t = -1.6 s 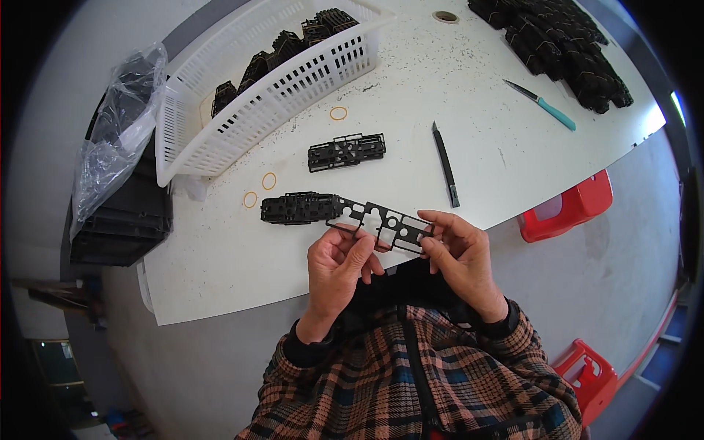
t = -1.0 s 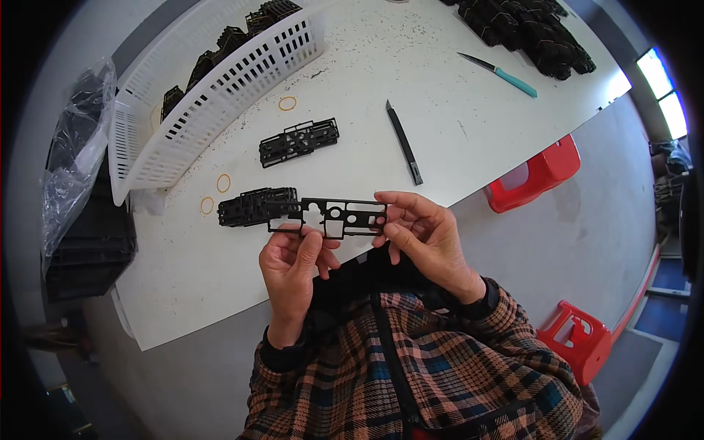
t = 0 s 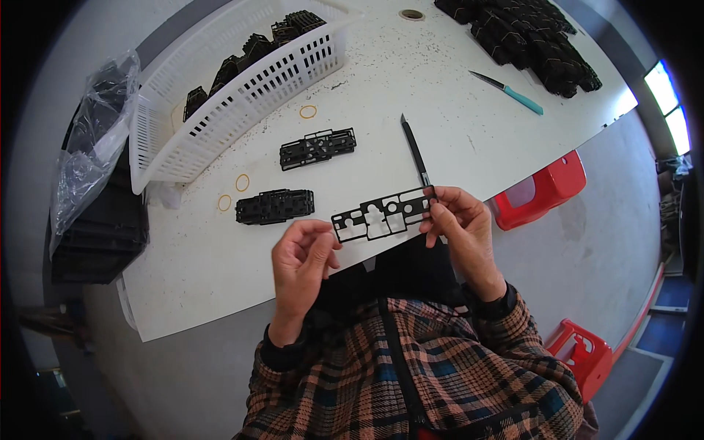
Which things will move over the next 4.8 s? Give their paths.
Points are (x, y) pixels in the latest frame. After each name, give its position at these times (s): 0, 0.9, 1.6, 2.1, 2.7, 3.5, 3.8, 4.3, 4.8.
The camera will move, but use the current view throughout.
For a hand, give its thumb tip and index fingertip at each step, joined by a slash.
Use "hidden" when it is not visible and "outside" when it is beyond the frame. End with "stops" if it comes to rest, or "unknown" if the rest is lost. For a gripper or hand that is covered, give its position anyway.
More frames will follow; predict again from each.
black plastic frame with cutouts: (383, 216) (346, 227) (341, 227) (348, 228) (344, 233) (383, 227) (422, 217) (431, 207) (425, 240)
black craft knife: (416, 153) (416, 153) (437, 152) (434, 165) (398, 183) (381, 183) (428, 167) (442, 184) (438, 191)
left hand: (330, 234)/(332, 228) (353, 230)/(349, 230) (332, 217)/(334, 223) (341, 219)/(340, 221) (335, 223)/(335, 223) (385, 226)/(387, 226) (362, 208)/(362, 229) (499, 278)/(492, 295) (483, 403)/(488, 368)
right hand: (433, 203)/(422, 191) (415, 170)/(432, 157) (434, 166)/(435, 174) (423, 184)/(424, 189) (397, 210)/(396, 206) (390, 211)/(395, 220) (428, 193)/(437, 208) (447, 216)/(453, 229) (437, 222)/(445, 237)

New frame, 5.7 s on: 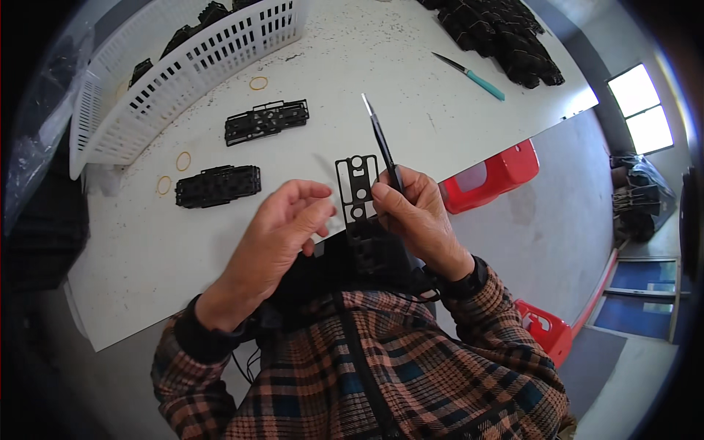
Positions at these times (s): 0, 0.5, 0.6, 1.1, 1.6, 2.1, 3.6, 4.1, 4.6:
black plastic frame with cutouts: (362, 212) (313, 192) (306, 189) (307, 177) (312, 170) (312, 166) (307, 162) (309, 164) (323, 165)
black craft knife: (383, 145) (371, 141) (386, 150) (381, 187) (359, 199) (363, 196) (364, 188) (350, 183) (346, 182)
left hand: (326, 198)/(329, 197) (318, 192)/(312, 190) (306, 188)/(300, 188) (313, 177)/(310, 158) (319, 172)/(316, 153) (317, 169)/(318, 151) (306, 149)/(305, 137) (315, 163)/(312, 147) (327, 168)/(330, 148)
right hand: (375, 184)/(380, 200) (379, 168)/(360, 167) (393, 174)/(374, 171) (398, 207)/(388, 184) (383, 214)/(373, 199) (388, 214)/(377, 194) (395, 210)/(378, 185) (384, 216)/(361, 179) (376, 221)/(354, 180)

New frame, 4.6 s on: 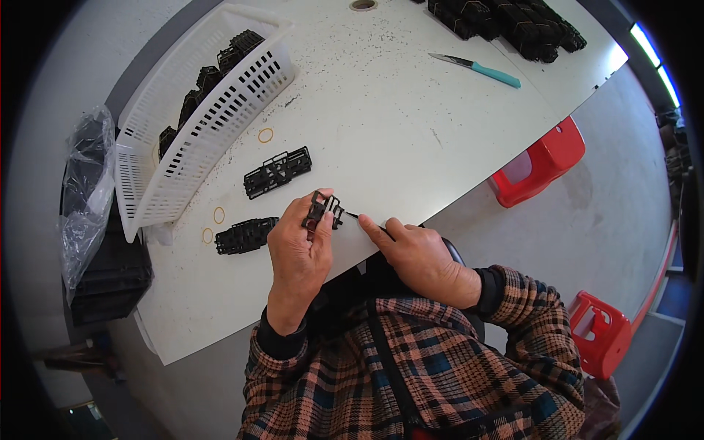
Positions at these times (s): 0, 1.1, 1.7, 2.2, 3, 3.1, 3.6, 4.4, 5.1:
black plastic frame with cutouts: (323, 212) (338, 232) (327, 230) (327, 226) (332, 224) (331, 224) (323, 221) (324, 220) (348, 252)
black craft knife: (359, 217) (384, 197) (385, 198) (370, 219) (358, 217) (357, 216) (352, 217) (348, 216) (411, 211)
left hand: (328, 214)/(328, 195) (330, 257)/(280, 197) (321, 240)/(318, 234) (321, 230)/(311, 240) (324, 236)/(318, 243) (323, 236)/(317, 243) (319, 229)/(309, 237) (317, 226)/(307, 234) (343, 256)/(346, 264)
right hand: (394, 248)/(364, 214) (385, 221)/(382, 241) (396, 213)/(379, 213) (399, 237)/(377, 215) (401, 248)/(364, 214) (401, 247)/(363, 214) (387, 245)/(361, 212) (378, 243)/(358, 210) (389, 243)/(375, 223)

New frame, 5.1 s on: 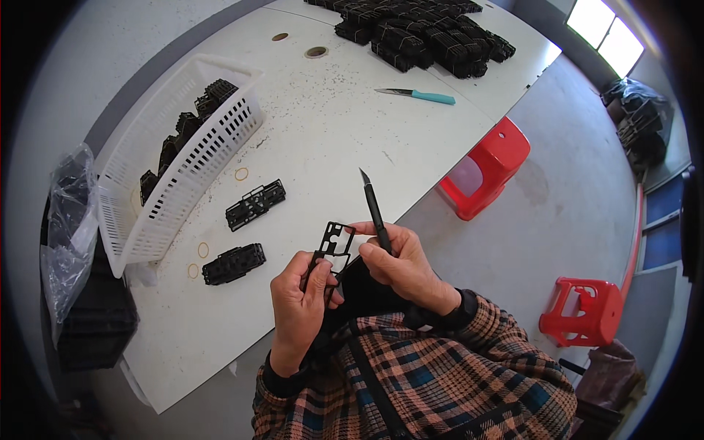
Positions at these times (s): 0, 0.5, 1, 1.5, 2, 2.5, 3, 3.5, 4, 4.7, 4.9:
black plastic frame with cutouts: (329, 257) (322, 255) (303, 247) (306, 245) (310, 239) (311, 241) (313, 240) (308, 245) (282, 262) (285, 244) (287, 244)
black craft knife: (376, 214) (361, 205) (342, 230) (334, 235) (330, 232) (332, 234) (329, 232) (327, 235) (318, 260) (297, 260) (297, 262)
left hand: (325, 260)/(329, 270) (324, 265)/(326, 262) (297, 255)/(301, 251) (301, 253)/(300, 253) (305, 258)/(304, 255) (307, 259)/(303, 255) (306, 264)/(308, 255) (301, 257)/(299, 253) (270, 264)/(268, 266) (282, 236)/(270, 241) (285, 235)/(272, 240)
right hand: (362, 244)/(348, 230) (347, 229)/(336, 234) (363, 244)/(346, 217) (372, 255)/(340, 232) (370, 257)/(335, 229) (373, 258)/(335, 231) (369, 257)/(333, 229) (359, 253)/(333, 231) (354, 277)/(324, 255) (333, 285)/(306, 256) (332, 289)/(305, 259)

